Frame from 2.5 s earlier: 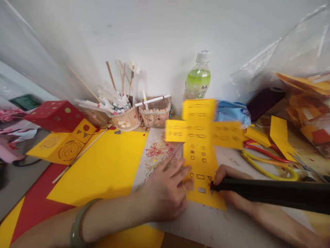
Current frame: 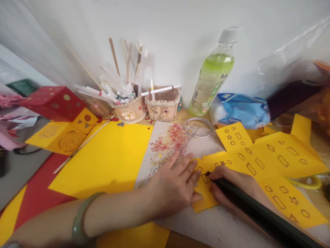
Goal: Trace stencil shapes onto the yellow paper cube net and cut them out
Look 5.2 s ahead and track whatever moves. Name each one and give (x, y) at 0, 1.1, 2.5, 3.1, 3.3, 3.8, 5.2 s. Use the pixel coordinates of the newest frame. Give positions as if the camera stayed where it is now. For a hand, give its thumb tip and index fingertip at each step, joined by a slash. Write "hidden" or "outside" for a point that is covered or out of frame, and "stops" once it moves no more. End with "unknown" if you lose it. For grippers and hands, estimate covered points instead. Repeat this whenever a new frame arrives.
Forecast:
yellow cross-shaped paper cube net: (251, 169) (251, 169) (247, 169) (246, 169) (245, 168) (246, 169) (229, 114)
black craft knife: (263, 214) (268, 217) (255, 211) (255, 212) (254, 213) (257, 215) outside
left hand: (205, 196)/(199, 170) (205, 196)/(199, 171) (205, 195)/(198, 169) (206, 194)/(198, 169) (205, 194)/(198, 169) (204, 196)/(197, 169) (212, 157)/(199, 144)
right hand: (213, 182)/(214, 184) (216, 188)/(221, 194) (209, 181)/(208, 183) (211, 188)/(212, 191) (210, 187)/(212, 192) (213, 191)/(216, 197) (255, 195)/(258, 208)

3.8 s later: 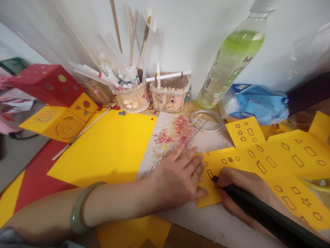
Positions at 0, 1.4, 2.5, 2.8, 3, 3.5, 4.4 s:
yellow cross-shaped paper cube net: (261, 167) (254, 105) (272, 133) (277, 134) (280, 135) (221, 101) (192, 123)
black craft knife: (271, 217) hidden outside outside hidden outside (318, 169)
left hand: (209, 192)/(203, 164) (227, 153)/(210, 137) (252, 178)/(249, 184) (220, 138)/(222, 139) (205, 135)/(202, 126) (201, 158)/(207, 146) (208, 182)/(215, 168)
right hand: (220, 188)/(224, 194) (278, 199)/(277, 212) (269, 179)/(248, 150) (279, 184)/(250, 152) (278, 186)/(250, 155) unknown

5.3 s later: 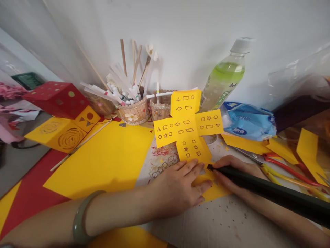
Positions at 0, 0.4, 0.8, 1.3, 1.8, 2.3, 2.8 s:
black craft knife: (271, 193) (268, 193) (268, 197) (269, 200) (270, 200) (273, 194) (272, 199)
right hand: (214, 171)/(215, 170) (214, 173)/(214, 172) (215, 174)/(217, 174) (216, 175)/(219, 178) (217, 179)/(220, 180) (218, 176)/(218, 176) (217, 177)/(219, 179)

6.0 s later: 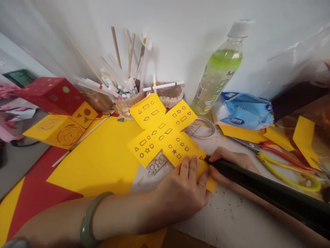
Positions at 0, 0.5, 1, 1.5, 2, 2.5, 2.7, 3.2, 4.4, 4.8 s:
yellow cross-shaped paper cube net: (168, 136) (208, 135) (222, 142) (221, 141) (221, 141) (222, 141) (222, 142) (229, 142) (234, 143) (234, 143)
black craft knife: hidden (290, 175) (273, 194) (267, 196) (268, 201) (270, 202) (271, 198) (287, 183) (297, 166) (295, 167)
left hand: (212, 188)/(204, 168) (189, 181)/(199, 184) (196, 181)/(202, 178) (196, 183)/(202, 178) (195, 182)/(202, 177) (193, 182)/(201, 178) (192, 183)/(200, 178) (192, 178)/(198, 172) (200, 171)/(200, 176) (165, 136)/(169, 139)

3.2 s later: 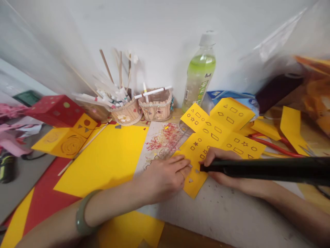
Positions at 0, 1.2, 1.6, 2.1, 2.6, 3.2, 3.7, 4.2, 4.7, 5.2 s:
yellow cross-shaped paper cube net: (212, 137) (217, 137) (217, 137) (212, 135) (232, 141) (254, 174) (253, 185) (252, 187) (250, 187) (249, 188)
black craft knife: (266, 169) (272, 153) (271, 154) (277, 155) (296, 158) (275, 152) (264, 158) (260, 162) (257, 168) (255, 171)
left hand: (185, 174)/(191, 168) (193, 167)/(194, 172) (156, 137)/(161, 139) (179, 178)/(183, 172) (182, 178)/(189, 175) (188, 182)/(194, 176) (183, 181)/(193, 177) stops
right hand: (208, 171)/(208, 169) (210, 164)/(209, 162) (209, 165)/(208, 160) (208, 162)/(210, 160) (214, 154)/(216, 151) (207, 159)/(207, 155) (202, 163)/(204, 164) (202, 163)/(204, 166) (203, 165)/(205, 169) (206, 166)/(208, 168)

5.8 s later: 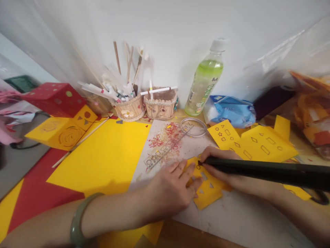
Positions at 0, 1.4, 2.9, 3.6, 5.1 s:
yellow cross-shaped paper cube net: (242, 154) (241, 153) (239, 152) (206, 133) (189, 134)
black craft knife: (266, 172) (272, 188) (271, 207) (270, 185) (275, 193)
left hand: (196, 191)/(200, 177) (205, 141)/(209, 140) (223, 134)/(219, 128) (174, 130)/(171, 127) (200, 182)/(200, 178)
right hand: (204, 164)/(205, 166) (207, 167)/(206, 170) (209, 175)/(208, 176) (214, 177)/(210, 177) (209, 172)/(209, 175)

